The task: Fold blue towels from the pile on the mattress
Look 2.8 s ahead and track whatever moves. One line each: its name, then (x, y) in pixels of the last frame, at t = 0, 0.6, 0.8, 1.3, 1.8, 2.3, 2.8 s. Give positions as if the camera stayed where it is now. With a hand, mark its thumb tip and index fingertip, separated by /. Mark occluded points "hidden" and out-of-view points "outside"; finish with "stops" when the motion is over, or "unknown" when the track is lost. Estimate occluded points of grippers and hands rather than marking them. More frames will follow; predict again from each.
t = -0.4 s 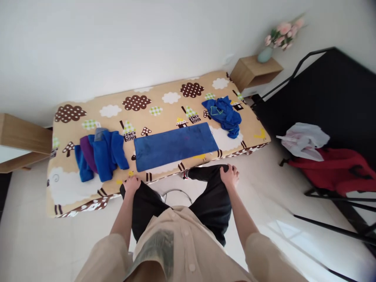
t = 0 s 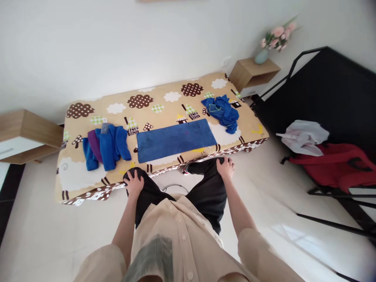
right hand: (218, 160)/(224, 157) (220, 161)/(225, 157) (220, 161)/(225, 158) (218, 161)/(223, 157) (177, 162)/(176, 158) (178, 155)/(179, 155) (180, 152)/(179, 151)

